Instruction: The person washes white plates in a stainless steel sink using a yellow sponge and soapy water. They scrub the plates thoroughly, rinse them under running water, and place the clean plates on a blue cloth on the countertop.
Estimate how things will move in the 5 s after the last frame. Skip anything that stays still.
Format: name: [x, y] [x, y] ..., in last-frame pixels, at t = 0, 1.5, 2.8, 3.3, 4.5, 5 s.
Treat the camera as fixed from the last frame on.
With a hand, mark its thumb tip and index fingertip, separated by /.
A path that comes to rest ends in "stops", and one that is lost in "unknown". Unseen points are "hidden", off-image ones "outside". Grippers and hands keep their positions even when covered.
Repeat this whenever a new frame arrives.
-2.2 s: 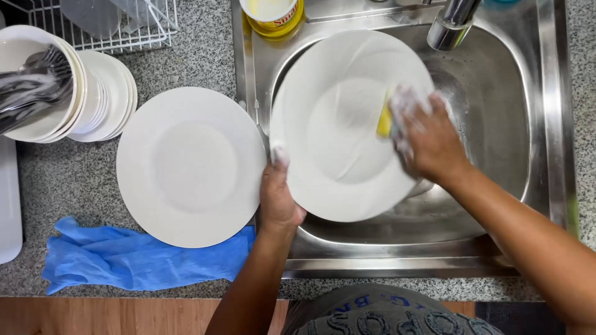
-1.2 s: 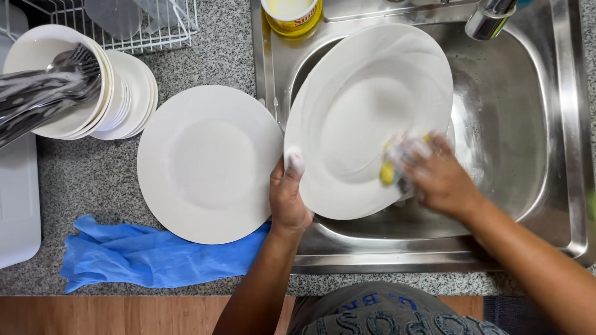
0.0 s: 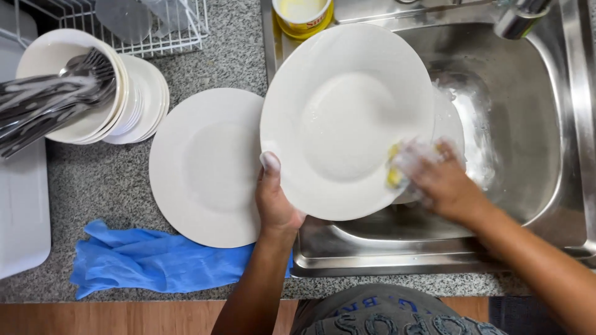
yellow and green sponge: [399, 166] [288, 115] [412, 117] [415, 106] [395, 84] [362, 141]
large white plate: [346, 122] [216, 168] [225, 168] stops
large white plate: [443, 130] [443, 130] [388, 140] [380, 141] [363, 157] [374, 146]
left hand: [266, 156]/[287, 129] [174, 200]/[164, 214] [357, 141]/[325, 131] [353, 148]/[324, 140] [372, 179]/[355, 142] [369, 182]/[357, 149]
right hand: [415, 188]/[395, 161] [284, 133]/[281, 100] [408, 152]/[401, 123] [409, 125]/[406, 99] [392, 114]/[418, 62] [370, 167]/[357, 126]

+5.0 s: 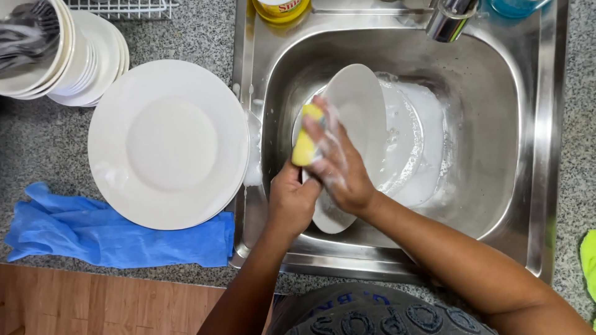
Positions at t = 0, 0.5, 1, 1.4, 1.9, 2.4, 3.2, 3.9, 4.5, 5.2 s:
yellow and green sponge: [308, 135] [315, 118] [328, 102] [349, 59] [365, 52] [365, 55] [371, 57] [375, 57] [368, 57] [364, 70]
large white plate: [350, 147] [345, 141] [348, 140] [345, 147] [352, 143] [349, 144] [354, 144] [353, 148] [362, 154] [354, 155]
left hand: [320, 180]/[312, 145] [310, 172]/[302, 134] [310, 171]/[301, 135] [314, 174]/[304, 137] [313, 183]/[293, 145] [315, 177]/[311, 146] [323, 186]/[318, 163] [323, 185]/[321, 160] [328, 184]/[329, 163] [322, 185]/[322, 155]
right hand: [313, 163]/[306, 119] [314, 146]/[312, 109] [328, 115]/[330, 81] [366, 67]/[372, 30] [356, 56]/[363, 34] [364, 66]/[376, 18] [370, 56]/[366, 42] [367, 75]/[389, 30] [359, 77]/[361, 52] [354, 84]/[366, 44]

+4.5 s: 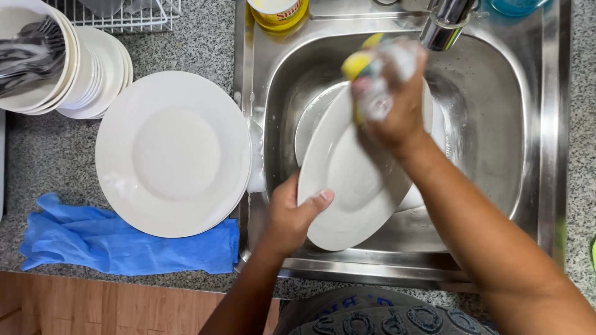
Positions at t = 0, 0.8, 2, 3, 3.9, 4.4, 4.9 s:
yellow and green sponge: [363, 65] [360, 77] [328, 112] [372, 65] [354, 69] [376, 69] [381, 55]
large white plate: [361, 160] [353, 161] [358, 152] [354, 155] [356, 158] [359, 159] [349, 150]
left hand: [328, 191]/[329, 169] [322, 192]/[322, 162] [325, 180]/[326, 155] [325, 179]/[323, 150] [324, 183]/[316, 147] [329, 194]/[316, 152] [307, 170]/[297, 137]
right hand: [355, 85]/[356, 60] [351, 91]/[362, 51] [326, 130]/[328, 88] [362, 74]/[370, 33] [333, 96]/[341, 63] [369, 79]/[374, 57] [364, 83]/[382, 30]

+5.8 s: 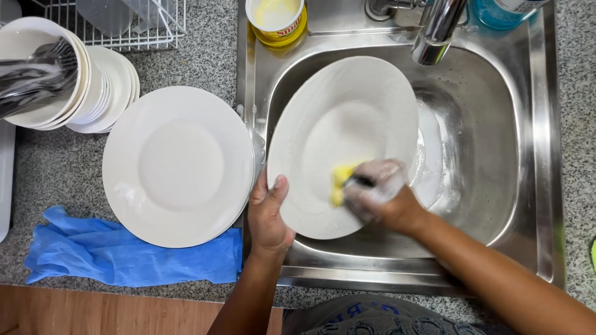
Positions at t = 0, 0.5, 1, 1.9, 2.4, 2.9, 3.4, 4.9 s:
yellow and green sponge: [346, 181] [351, 164] [355, 159] [330, 190] [309, 167] [338, 111] [361, 98] [457, 138]
large white plate: [343, 147] [343, 145] [338, 139] [339, 138] [349, 138] [358, 140] [355, 137] [366, 154]
left hand: [282, 177]/[279, 149] [291, 175]/[285, 145] [288, 171]/[282, 142] [293, 173]/[285, 143] [298, 174]/[293, 145] [308, 176]/[302, 146] [304, 175]/[299, 147] [318, 180]/[287, 139]
right hand: [347, 188]/[347, 173] [364, 158]/[365, 154] [377, 157]/[366, 145] [335, 203]/[326, 198] [316, 200]/[309, 161] [330, 150]/[338, 105] [349, 134]/[359, 91] [436, 159]/[424, 145]

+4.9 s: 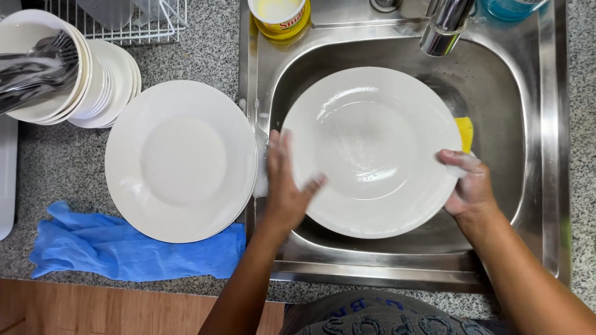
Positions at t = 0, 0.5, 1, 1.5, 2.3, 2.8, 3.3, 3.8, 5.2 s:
yellow and green sponge: [463, 135] [504, 114] [388, 82] [398, 86] [397, 79] [407, 62] [416, 79] [428, 73] [386, 99]
large white plate: [371, 152] [398, 151] [364, 155] [360, 152] [372, 155] [356, 149] [363, 151] [377, 145] [355, 144]
left hand: [322, 178]/[290, 136] [370, 210]/[385, 191] [333, 189]/[331, 174] [327, 189]/[327, 166] [342, 200]/[340, 186] [316, 191]/[314, 173] [326, 198]/[324, 177] [336, 201]/[331, 183] [331, 177]/[324, 168]
right hand: [441, 156]/[429, 142] [494, 123]/[463, 111] [379, 123]/[380, 82] [397, 107]/[401, 64] [404, 79]/[397, 88] [406, 74]/[404, 65] [411, 82]/[415, 61] [422, 71]/[426, 76] [381, 126]/[388, 84]

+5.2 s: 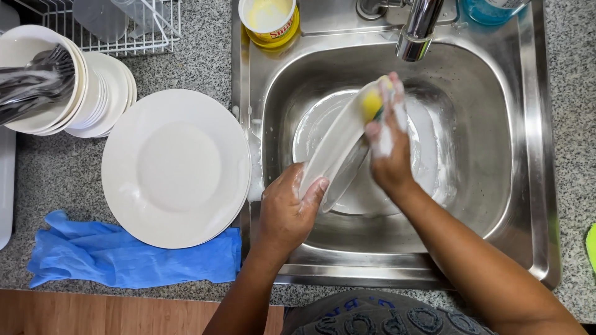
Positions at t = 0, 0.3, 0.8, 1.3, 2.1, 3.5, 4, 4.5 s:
yellow and green sponge: [374, 102] [338, 123] [331, 142] [338, 126] [377, 120] [329, 182] [370, 137] [371, 114]
large white plate: [345, 147] [332, 153] [338, 151] [328, 155] [331, 154] [324, 132] [326, 124] [330, 129]
left hand: [322, 179]/[316, 170] [320, 179]/[312, 170] [325, 183]/[319, 175] [317, 181]/[306, 178] [311, 176]/[311, 179] [272, 166]/[285, 157] [271, 160]/[282, 149] [279, 168]/[291, 156]
right hand: [369, 129]/[376, 88] [345, 153]/[338, 109] [336, 166]/[333, 117] [339, 132]/[336, 112] [376, 140]/[380, 119] [343, 180]/[345, 178] [379, 135]/[377, 149] [371, 133]/[375, 98]

